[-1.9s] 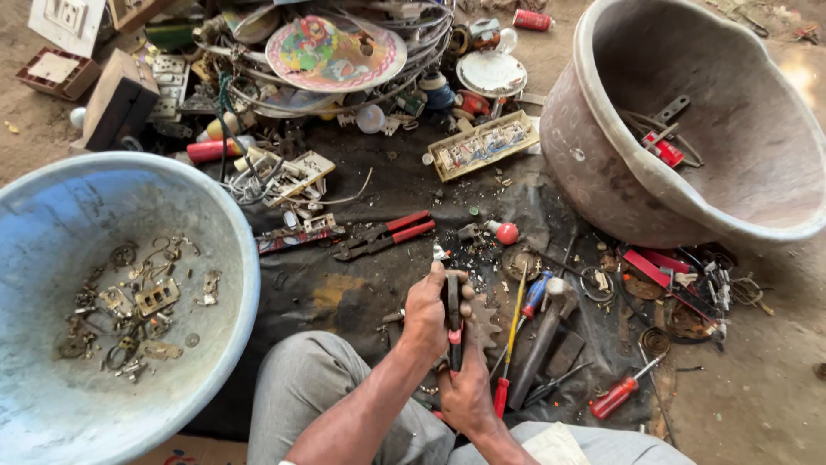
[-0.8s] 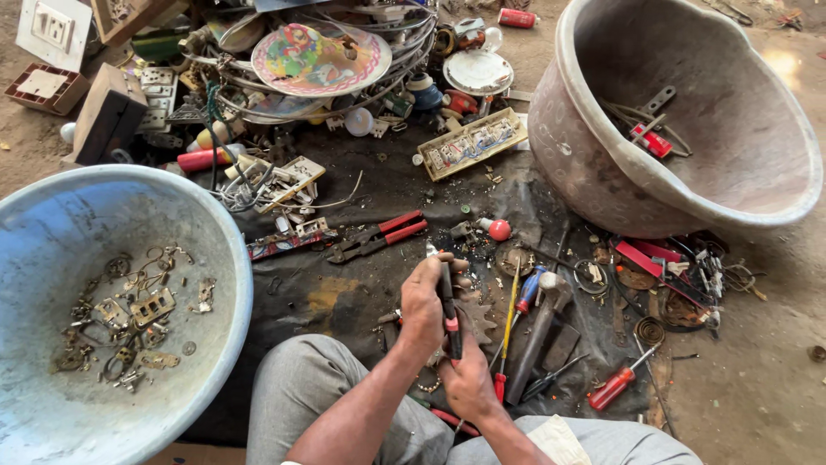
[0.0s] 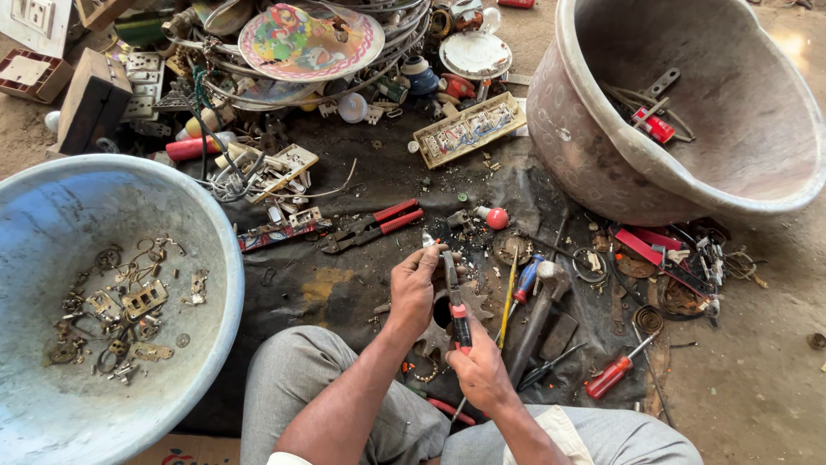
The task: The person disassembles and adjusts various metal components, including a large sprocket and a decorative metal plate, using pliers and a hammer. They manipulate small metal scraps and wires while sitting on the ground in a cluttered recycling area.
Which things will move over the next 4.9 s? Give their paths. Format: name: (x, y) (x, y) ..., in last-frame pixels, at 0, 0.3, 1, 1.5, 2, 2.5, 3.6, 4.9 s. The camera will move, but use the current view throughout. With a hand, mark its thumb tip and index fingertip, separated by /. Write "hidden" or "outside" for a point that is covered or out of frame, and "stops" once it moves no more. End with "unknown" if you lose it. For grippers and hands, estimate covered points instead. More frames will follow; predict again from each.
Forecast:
pliers with red and black handles: (457, 307) (451, 313) (443, 316) (465, 322) (492, 340) (482, 365) (462, 386) (462, 386)
small metal part: (439, 248) (438, 256) (432, 258) (430, 270) (428, 277) (434, 284) (431, 282) (422, 275)
hammer: (539, 313) (539, 313) (539, 313) (539, 313) (539, 313) (539, 313) (490, 305) (515, 284)
left hand: (431, 248)/(447, 248) (423, 246)/(449, 252) (420, 254)/(436, 253) (432, 266)/(425, 269) (424, 265)/(418, 267) (427, 278)/(426, 280) (428, 282)/(423, 281) (421, 274)/(418, 277)
right hand: (453, 353)/(455, 307) (451, 355)/(455, 306) (443, 356)/(450, 303) (469, 356)/(465, 324) (490, 375)/(489, 348) (470, 400)/(483, 408) (490, 347)/(502, 347) (516, 323)/(535, 321)

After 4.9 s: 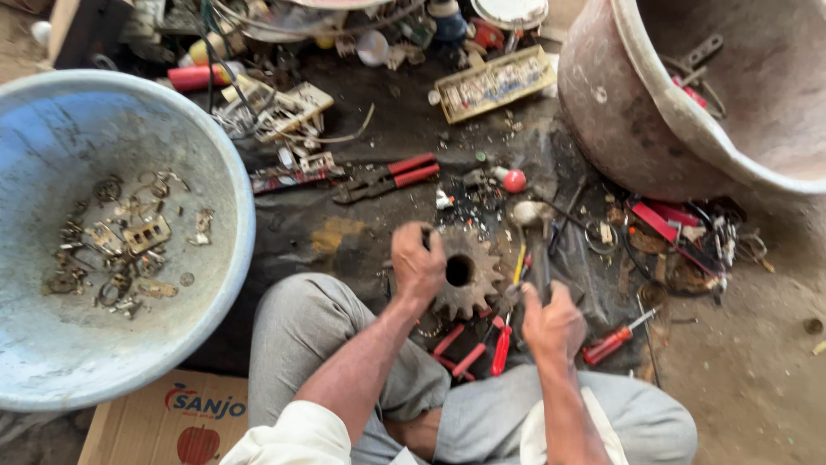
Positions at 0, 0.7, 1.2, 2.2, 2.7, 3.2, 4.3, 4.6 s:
pliers with red and black handles: (465, 344) (484, 337) (523, 300) (458, 270) (457, 270) (463, 273) (453, 275) (461, 302)
small metal part: (435, 232) (443, 215) (445, 212) (443, 210) (443, 210) (457, 213) (446, 215) hidden
hammer: (536, 245) (541, 268) stops
left hand: (433, 231)/(431, 234) (436, 214)/(442, 206) (434, 214)/(440, 206) (436, 209)/(440, 207) (435, 208)/(439, 205) (442, 206)/(460, 214) (435, 208)/(446, 213) (383, 179)/(400, 186)
right hand: (525, 287)/(543, 287) (491, 335)/(516, 327) (509, 338)/(515, 310) (455, 316)/(453, 301) (454, 309)/(454, 303) (447, 309)/(454, 298) (442, 320)/(447, 315) (442, 339)/(452, 321)

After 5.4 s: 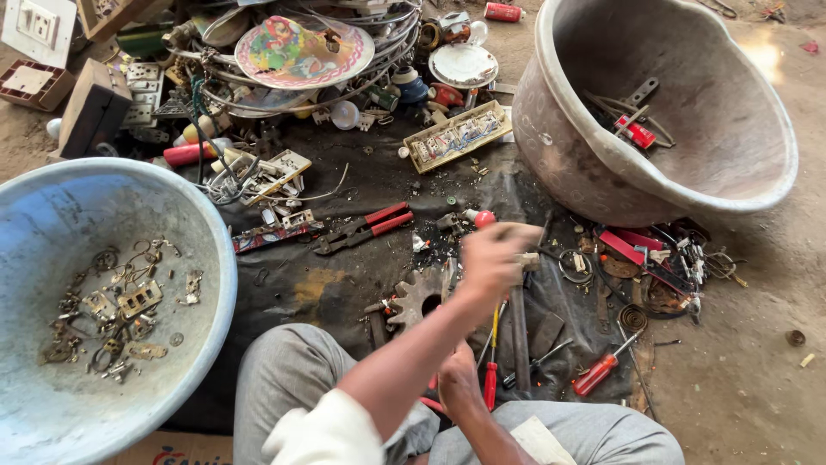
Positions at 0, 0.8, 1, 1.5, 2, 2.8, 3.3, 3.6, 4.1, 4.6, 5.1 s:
pliers with red and black handles: (447, 294) (450, 321) (469, 304) (464, 304) (408, 343) (391, 360) stops
colorful decorative plate with metal rim: (305, 53) (305, 53) (305, 53) (305, 53) (305, 53) (295, 51) (355, 164) (318, 177) (321, 189) (316, 189) (302, 183)
white bulb holder: hidden hidden hidden hidden hidden hidden (465, 275) (465, 275) (465, 275) (464, 274) (426, 203)
left hand: (527, 232)/(523, 228) (375, 234)/(420, 241) (308, 229)/(359, 224) (365, 221)/(369, 239) (360, 202)/(344, 192) (368, 207)/(362, 203) (321, 182)/(349, 178) (313, 192)/(324, 188) (305, 198)/(312, 187) (296, 201)/(302, 187) (291, 205)/(296, 191)
right hand: (426, 339)/(426, 331) (441, 351)/(448, 310) (451, 340)/(459, 314) (449, 340)/(455, 315) (427, 378)/(422, 347) (327, 88)/(321, 75) (399, 234)/(387, 222) (409, 269)/(410, 244) (502, 306)/(491, 279) (517, 297)/(504, 278) (465, 229)/(473, 207)

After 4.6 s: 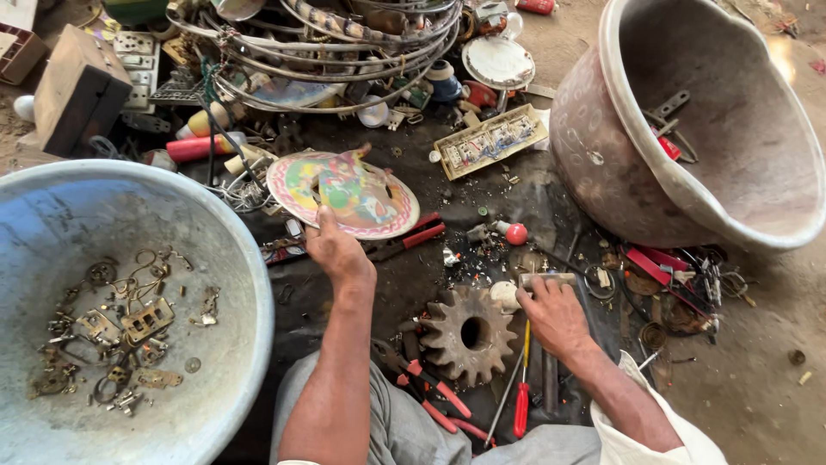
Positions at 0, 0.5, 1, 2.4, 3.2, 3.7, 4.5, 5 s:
colorful decorative plate with metal rim: (342, 194) (329, 188) (323, 197) (351, 197) stops
white bulb holder: (505, 296) (488, 231) (357, 189) (444, 258) hidden hidden hidden hidden
cream bulb holder with brass socket: (239, 163) (239, 163) (239, 163) (239, 163) (239, 163) (239, 163) (411, 212) (465, 264)
left hand: (319, 207)/(325, 189) (316, 212)/(319, 195) (322, 232)/(307, 223) (445, 226)/(441, 230) (377, 214)/(375, 212) (308, 238)/(310, 226) (401, 219)/(401, 192) (461, 282)/(461, 252)
right hand: (538, 310)/(525, 290) (499, 244)/(507, 221) (379, 204)/(374, 184) (453, 263)/(459, 242) (246, 433)/(224, 418) (268, 155)/(269, 142) (435, 202)/(419, 202) (519, 305)/(526, 288)

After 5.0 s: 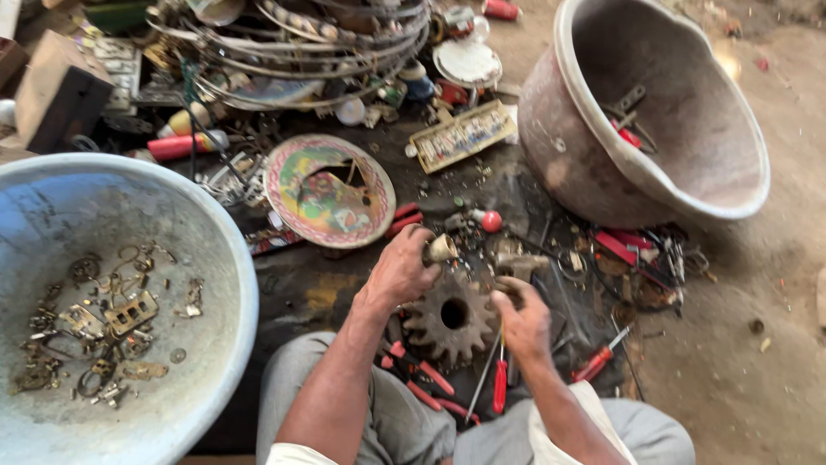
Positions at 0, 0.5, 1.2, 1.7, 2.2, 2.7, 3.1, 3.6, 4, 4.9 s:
hammer: (516, 269) (524, 291) (508, 317) (522, 291) (498, 277) (506, 304) stops
colorful decorative plate with metal rim: (329, 190) (329, 190) (329, 190) (329, 190) (329, 190) (329, 190) (321, 188) (325, 192) (418, 216) (411, 203)
cream bulb holder with brass socket: (440, 249) (443, 284) (452, 289) (447, 275) (411, 240) hidden hidden hidden hidden hidden
left hand: (437, 268)/(436, 239) (443, 301)/(453, 271) (446, 306)/(453, 278) (445, 289)/(448, 260) (421, 224)/(422, 223) (334, 214)/(354, 211) (322, 224)/(323, 217) (328, 241)/(336, 235) (340, 235)/(346, 229) (330, 241)/(336, 235)
right hand: (493, 288)/(499, 272) (500, 303)/(505, 302) (507, 363)/(528, 326) (511, 328)/(515, 308) (491, 294)/(507, 270) (302, 267)/(306, 244) (294, 178)/(291, 162) (249, 162)/(251, 124) (421, 162)/(426, 134) (306, 147)/(316, 156)

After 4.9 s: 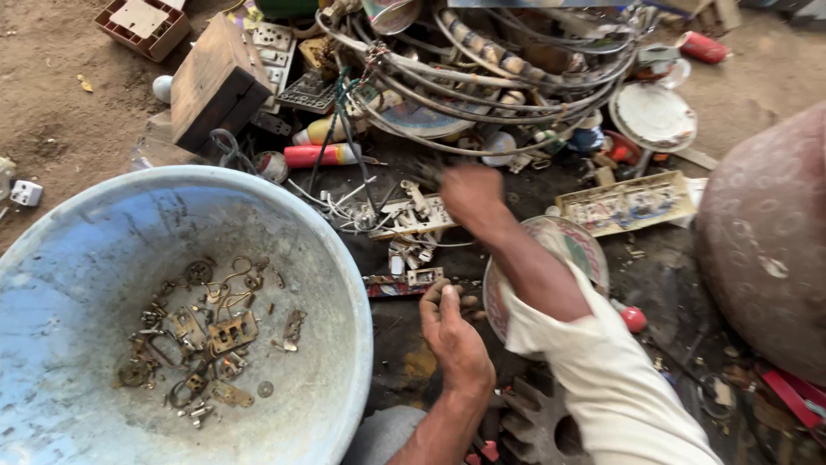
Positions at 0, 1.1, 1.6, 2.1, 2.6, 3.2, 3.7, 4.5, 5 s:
colorful decorative plate with metal rim: (549, 274) (557, 284) (615, 285) (623, 370) (596, 342) (562, 309) (540, 345) (543, 407) (545, 386)
torn colorful plate piece: hidden hidden hidden hidden hidden (757, 445) outside stops
left hand: (444, 291)/(450, 281) (519, 316)/(507, 307) (523, 279)/(494, 261) (570, 328)/(575, 338) (536, 272)/(537, 290) (514, 261)/(513, 267) (523, 273)/(515, 271) (554, 287)/(528, 321) (529, 299)/(519, 300)
right hand: (443, 177)/(450, 188) (590, 264)/(627, 228) (713, 301)/(711, 289) (631, 403)/(666, 371) (528, 394)/(525, 371) (811, 450)/outside (555, 368)/(605, 326) (560, 326)/(557, 316) (569, 315)/(578, 309)

